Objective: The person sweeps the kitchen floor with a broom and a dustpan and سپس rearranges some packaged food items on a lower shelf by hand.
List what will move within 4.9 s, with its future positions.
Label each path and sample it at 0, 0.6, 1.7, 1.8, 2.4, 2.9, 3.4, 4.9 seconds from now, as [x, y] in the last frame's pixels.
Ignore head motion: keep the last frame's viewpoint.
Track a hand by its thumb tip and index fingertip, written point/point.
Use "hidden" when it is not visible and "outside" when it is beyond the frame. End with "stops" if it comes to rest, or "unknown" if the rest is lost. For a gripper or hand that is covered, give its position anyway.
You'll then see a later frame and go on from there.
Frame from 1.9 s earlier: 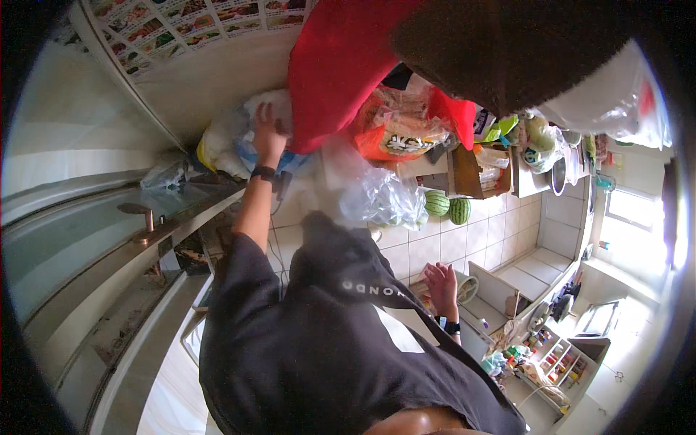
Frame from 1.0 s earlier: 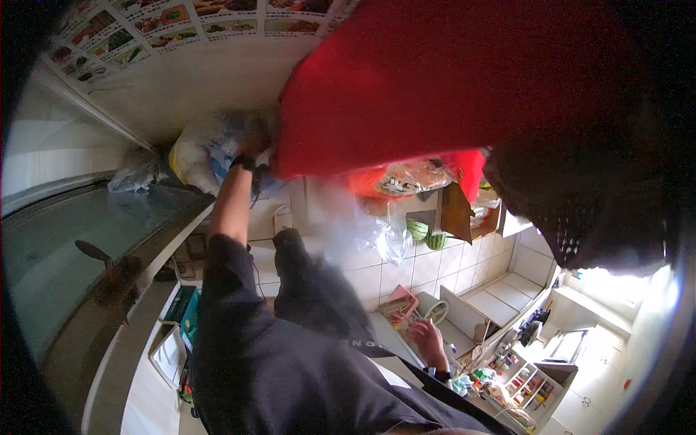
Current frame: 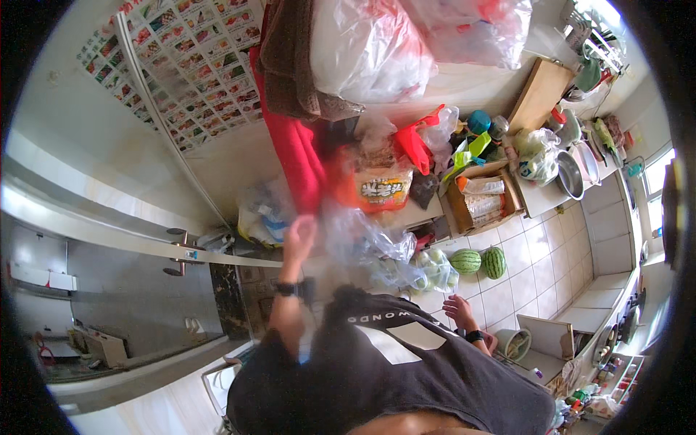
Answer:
orange snack package: [375, 183] [375, 183] [375, 183] [375, 183] [375, 183] [377, 183] [371, 182] [392, 206]
left hand: [318, 224]/[314, 219] [306, 109]/[292, 108] [352, 100]/[343, 97] [333, 82]/[332, 86] [344, 140]/[343, 136] [357, 189]/[351, 170] [354, 206]/[353, 196] [366, 207]/[372, 208]
right hand: [456, 297]/[450, 298] [457, 310]/[449, 312] [450, 305]/[444, 305] [449, 310]/[443, 310] [448, 315]/[442, 315] [449, 318]/[444, 319] [396, 252]/[405, 257] [387, 211]/[393, 224]

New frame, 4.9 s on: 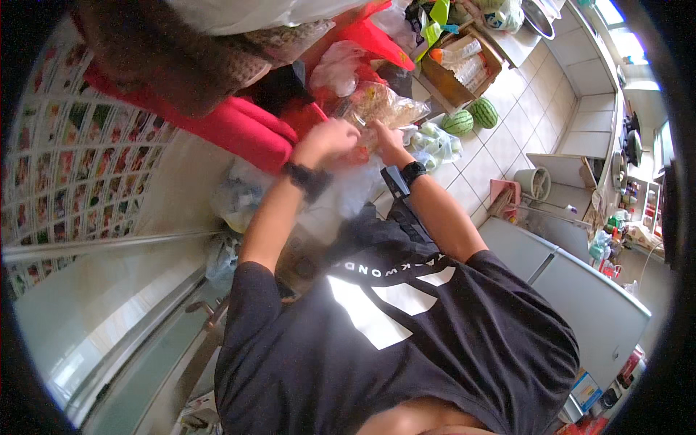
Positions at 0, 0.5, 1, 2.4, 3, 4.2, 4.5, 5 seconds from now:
orange snack package: [375, 114] [367, 121] [374, 123] [366, 123] [364, 122] [359, 120] [357, 120] [358, 107]
small whitish plastic bag: [337, 67] [337, 67] [371, 65] hidden hidden hidden hidden hidden
red mesh produce bag: [307, 117] [307, 117] [307, 117] [307, 117] [307, 117] [301, 93] [307, 95] [324, 82]
left hand: [353, 135]/[357, 130] [313, 101]/[301, 65] [362, 98]/[354, 89] [270, 152]/[266, 147] [237, 181]/[230, 173] [286, 109]/[285, 99] [281, 125]/[284, 119] [336, 148]/[343, 112]
right hand: [372, 122]/[382, 129] [374, 127]/[384, 128] [368, 129]/[373, 128] [368, 129]/[373, 121] [366, 128]/[369, 122] [356, 125]/[372, 131] [357, 126]/[369, 128] [361, 122]/[364, 120]

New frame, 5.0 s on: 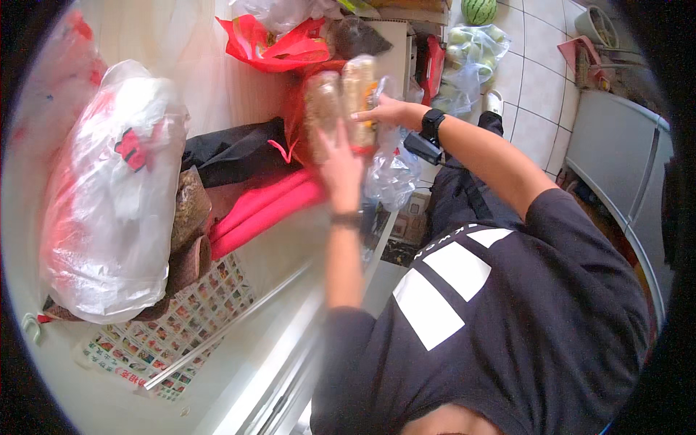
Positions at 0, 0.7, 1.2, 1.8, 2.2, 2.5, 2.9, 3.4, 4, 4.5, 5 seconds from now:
orange snack package: [343, 107] [321, 114] stops
clear plastic bag: [391, 174] [400, 145] [353, 176] [342, 201] [360, 166] [377, 140] [394, 138] [390, 139] [392, 137] [390, 141] [385, 142]
left hand: [356, 155]/[334, 123] [390, 181]/[362, 164] [368, 190]/[340, 182] [348, 212]/[336, 207] [344, 159]/[337, 157] [363, 147]/[356, 139] [384, 154]/[368, 139] [382, 151]/[374, 138] [380, 157]/[378, 148] [383, 157]/[370, 137] [385, 145]/[364, 136]
right hand: [357, 117]/[367, 102] [397, 133]/[392, 129] [377, 203]/[356, 190] [480, 99]/[467, 92] [477, 72]/[464, 66] [399, 78]/[372, 44] [314, 31]/[319, 20] [310, 51]/[323, 43] [339, 19]/[349, 18] [338, 67]/[329, 59] [563, 117]/[564, 119]

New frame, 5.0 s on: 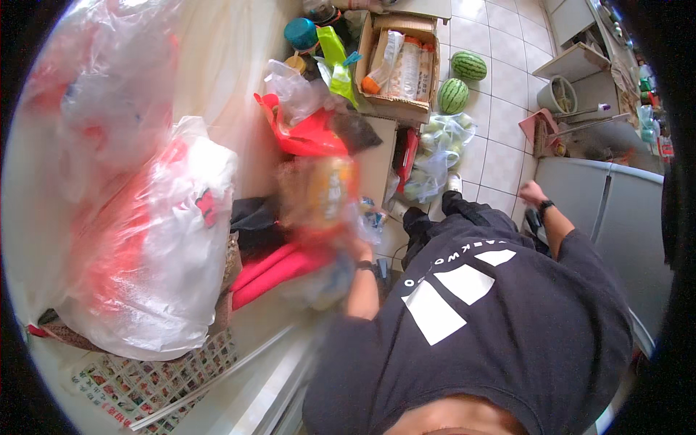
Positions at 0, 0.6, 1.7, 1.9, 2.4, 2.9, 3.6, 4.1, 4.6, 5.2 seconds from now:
clear plastic bag: [368, 222] [355, 225] [349, 216] [345, 212] [350, 211] [358, 215] [363, 224] stops
left hand: [367, 224]/[350, 215] [350, 241]/[335, 225] [384, 225]/[363, 208] [370, 210]/[349, 204] [372, 213]/[359, 209] [392, 224]/[372, 210] [421, 255]/[405, 244] [469, 286]/[458, 288] [455, 282]/[440, 282] [466, 312]/[456, 316]
right hand: [520, 192]/[521, 194] [504, 159]/[500, 154] [529, 175]/[525, 171] [542, 189]/[539, 186] [542, 219]/[539, 216] [522, 164]/[517, 160] [537, 147]/[533, 147] [519, 138]/[519, 138] [508, 143]/[508, 141] [414, 256]/[416, 252]

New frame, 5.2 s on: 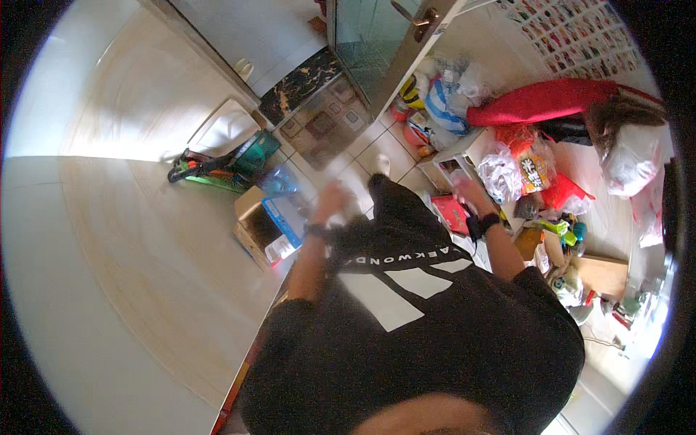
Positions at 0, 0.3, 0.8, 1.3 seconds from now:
left hand: [353, 192]/[348, 179] [321, 189]/[315, 180] [309, 106]/[305, 105] [294, 67]/[295, 70]
right hand: [460, 183]/[456, 185] [416, 99]/[414, 94] [393, 34]/[387, 25] [406, 35]/[408, 33]

